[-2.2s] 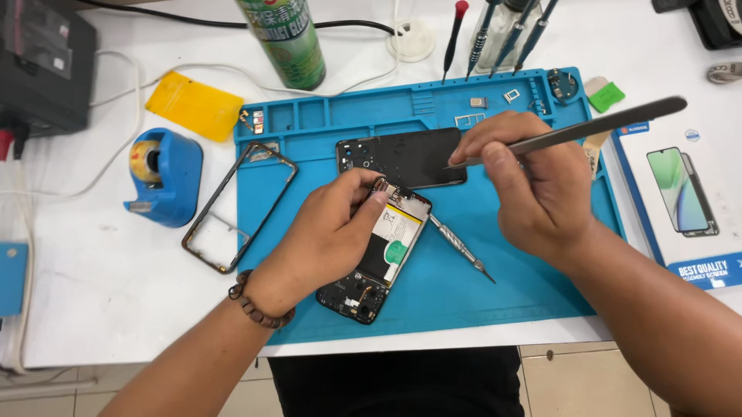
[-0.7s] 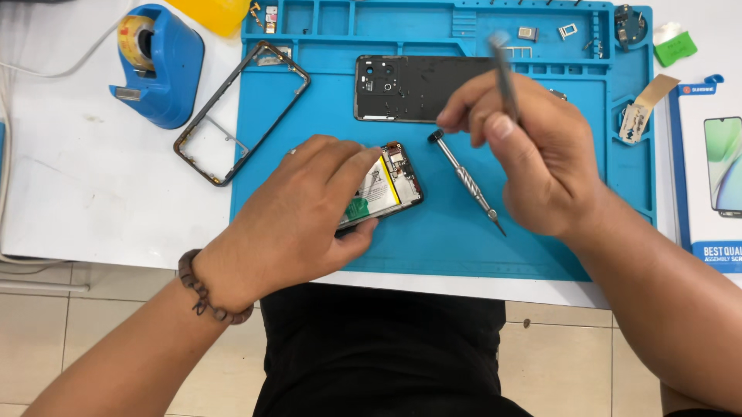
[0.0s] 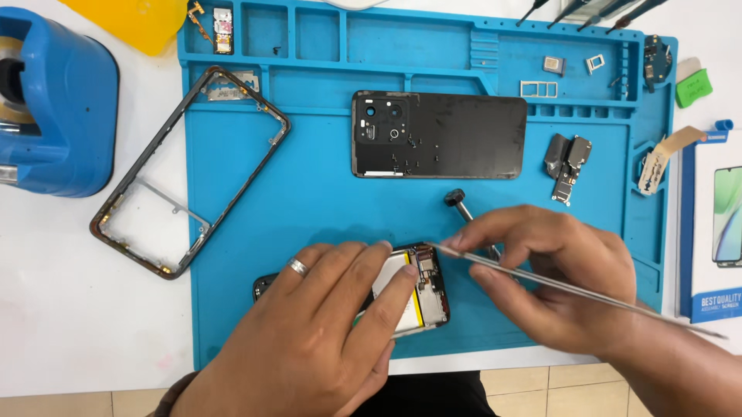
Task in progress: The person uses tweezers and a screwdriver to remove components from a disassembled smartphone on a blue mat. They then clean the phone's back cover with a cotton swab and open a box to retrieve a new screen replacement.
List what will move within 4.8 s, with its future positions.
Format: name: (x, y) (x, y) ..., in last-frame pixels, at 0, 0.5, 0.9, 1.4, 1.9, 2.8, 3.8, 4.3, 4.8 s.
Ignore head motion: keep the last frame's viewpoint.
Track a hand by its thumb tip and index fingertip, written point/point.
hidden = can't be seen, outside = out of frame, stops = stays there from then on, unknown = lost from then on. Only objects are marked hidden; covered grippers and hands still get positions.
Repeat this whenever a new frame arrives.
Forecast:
metal tweezers: (580, 291) (549, 288) (545, 290) (541, 299) (553, 296) (565, 291) (562, 290) (556, 306) (588, 267)
left hand: (390, 333)/(410, 271) (399, 322)/(396, 286) (402, 326)/(397, 285) (395, 332)/(394, 294) (398, 338)/(397, 295) (407, 339)/(398, 296) (406, 336)/(400, 300) (411, 326)/(403, 298) (397, 355)/(398, 287)
right hand: (478, 270)/(508, 266) (465, 272)/(452, 264) (462, 277)/(449, 262) (457, 284)/(444, 269) (469, 277)/(453, 267) (472, 275)/(460, 266) (462, 276)/(452, 268) (453, 283)/(442, 268) (505, 256)/(491, 245)

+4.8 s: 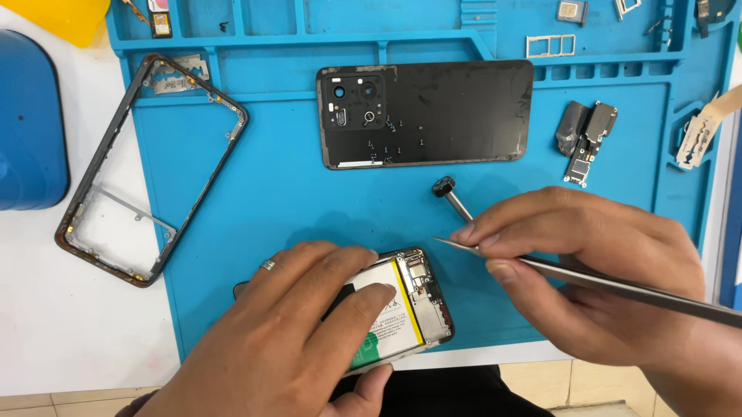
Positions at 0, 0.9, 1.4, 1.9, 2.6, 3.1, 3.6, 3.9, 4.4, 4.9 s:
smartphone chassis with battery: (354, 310) (336, 307) (226, 312) (179, 311) (197, 283) (194, 279) (193, 279) (189, 297) (140, 316) (75, 326)
metal tweezers: (597, 281) (730, 357) (457, 347) (420, 342) (419, 314) outside outside (471, 350) (384, 308) (479, 323)
display panel with orange flex cable: (350, 317) (350, 317) (350, 317) (350, 317) (350, 317) (350, 317) (350, 317) (350, 317) (332, 322) (380, 326)
left hand: (381, 363)/(381, 291) (343, 356)/(355, 271) (182, 338)/(206, 244) (91, 325)/(200, 220) (121, 281)/(214, 191) (110, 288)/(227, 192) (128, 278)/(235, 189) (102, 305)/(203, 192) (15, 337)/(151, 197) outside/(75, 191)
right hand: (496, 264)/(481, 249) (611, 275)/(519, 244) (441, 273)/(431, 269) (404, 275)/(426, 278) (425, 260)/(442, 277) outside outside (434, 343)/(427, 258) (395, 337)/(394, 257) (470, 303)/(430, 285)

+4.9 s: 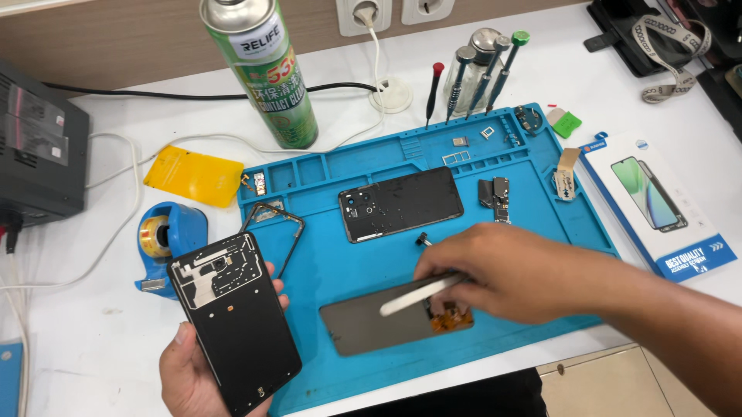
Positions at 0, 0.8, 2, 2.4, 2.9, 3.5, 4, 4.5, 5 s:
smartphone chassis with battery: (235, 322) (252, 316) (365, 317) (358, 308) (367, 311) (361, 332) (371, 349) (369, 343) (376, 344)
metal tweezers: (441, 285) (367, 123) (483, 286) (548, 249) stops
display panel with orange flex cable: (394, 316) (328, 159) (337, 167) stops
black screwdriver with red cap: (432, 94) (432, 94) (432, 94) (432, 94) (432, 94) (453, 72) (491, 249) (496, 281) (482, 323)
left hand: (185, 326)/(235, 261) (203, 311)/(242, 260) (347, 350)/(312, 283) (344, 319)/(313, 271) (352, 318)/(326, 277) (349, 339)/(329, 295) (348, 348)/(330, 300) (361, 354)/(339, 307) (363, 358)/(344, 310)
right hand: (445, 292)/(421, 292) (366, 129)/(361, 116) (451, 311)/(435, 298) (546, 258)/(550, 244) (453, 161)/(453, 160) (432, 120)/(442, 130) (463, 259)/(456, 259) (468, 285)/(473, 268) (449, 356)/(451, 313)

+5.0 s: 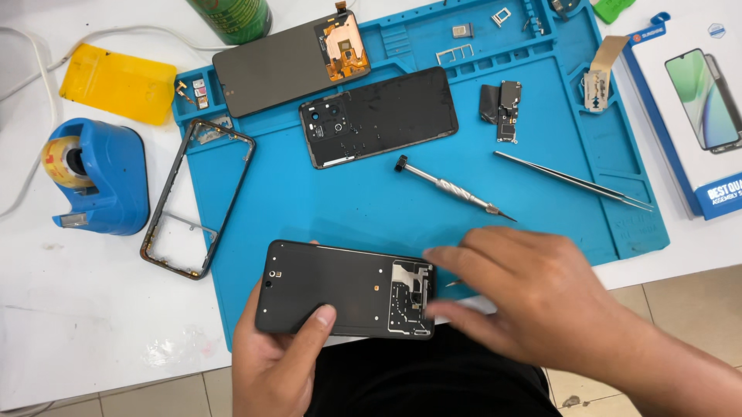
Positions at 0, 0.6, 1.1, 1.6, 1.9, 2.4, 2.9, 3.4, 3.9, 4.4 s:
black screwdriver with red cap: (461, 281) (456, 265) (452, 254) (449, 249) (448, 252) (455, 251) (438, 245) (410, 245) (365, 251) (310, 253)
left hand: (327, 307)/(311, 252) (346, 338)/(266, 291) (370, 306)/(376, 300) (384, 299)/(392, 291) (396, 300)/(404, 290) (388, 306)/(403, 289) (392, 303)/(399, 288) (390, 308)/(397, 289) (388, 318)/(391, 295) (368, 321)/(375, 295)
right hand: (424, 310)/(431, 261) (387, 338)/(401, 254) (437, 291)/(438, 238) (485, 272)/(445, 231) (473, 275)/(463, 255) (483, 279)/(473, 255) (469, 272)/(454, 247) (444, 269)/(435, 248) (407, 264)/(394, 247) (361, 259)/(342, 244)

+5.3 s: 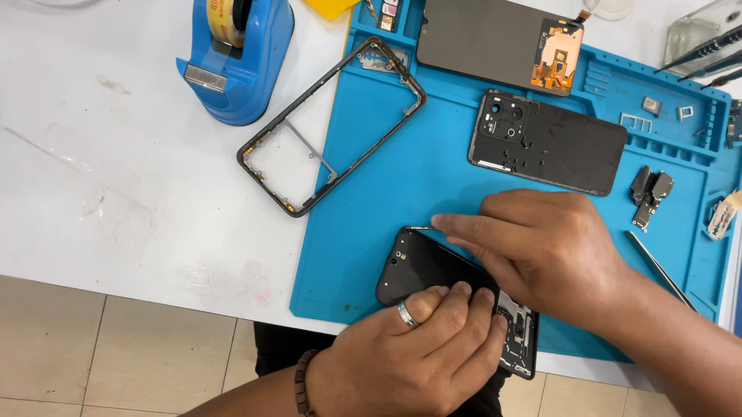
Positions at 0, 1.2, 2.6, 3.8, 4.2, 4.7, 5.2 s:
smartphone chassis with battery: (458, 299) (459, 301) (471, 303) (477, 309) (482, 316) (487, 358) (566, 391)
black screwdriver with red cap: (452, 232) (479, 212) hidden outside (655, 386) (539, 355) (573, 351)
left hand: (495, 342)/(500, 322) (490, 350)/(499, 329) (500, 345)/(514, 328) (460, 344)/(479, 286) (478, 357)/(463, 305) (442, 412)/(459, 364) outside
right hand: (462, 237)/(440, 223) (487, 220)/(472, 205) unknown

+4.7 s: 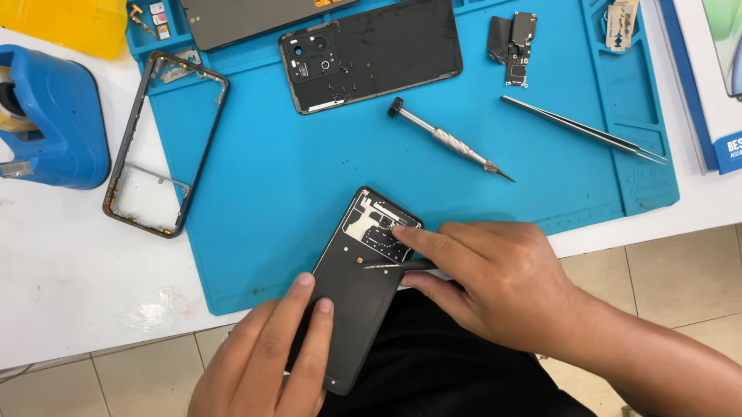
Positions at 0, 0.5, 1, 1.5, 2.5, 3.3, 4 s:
smartphone chassis with battery: (354, 290) (390, 294) (392, 278) (393, 282) (392, 282) (384, 281) (382, 285)
black screwdriver with red cap: (420, 265) (460, 247) (468, 215) (465, 212) (445, 208) (420, 207) (398, 207)
left hand: (297, 353)/(328, 304) (379, 385)/(398, 325) (395, 309)/(415, 301) (395, 315)/(412, 302) (394, 319)/(411, 302) (390, 316)/(403, 297) (383, 321)/(397, 296)
right hand: (405, 276)/(403, 233) (450, 273)/(435, 224) (474, 227)/(463, 206) (477, 226)/(465, 204) (460, 224)/(447, 196) (434, 220)/(426, 200) (411, 216)/(399, 197)

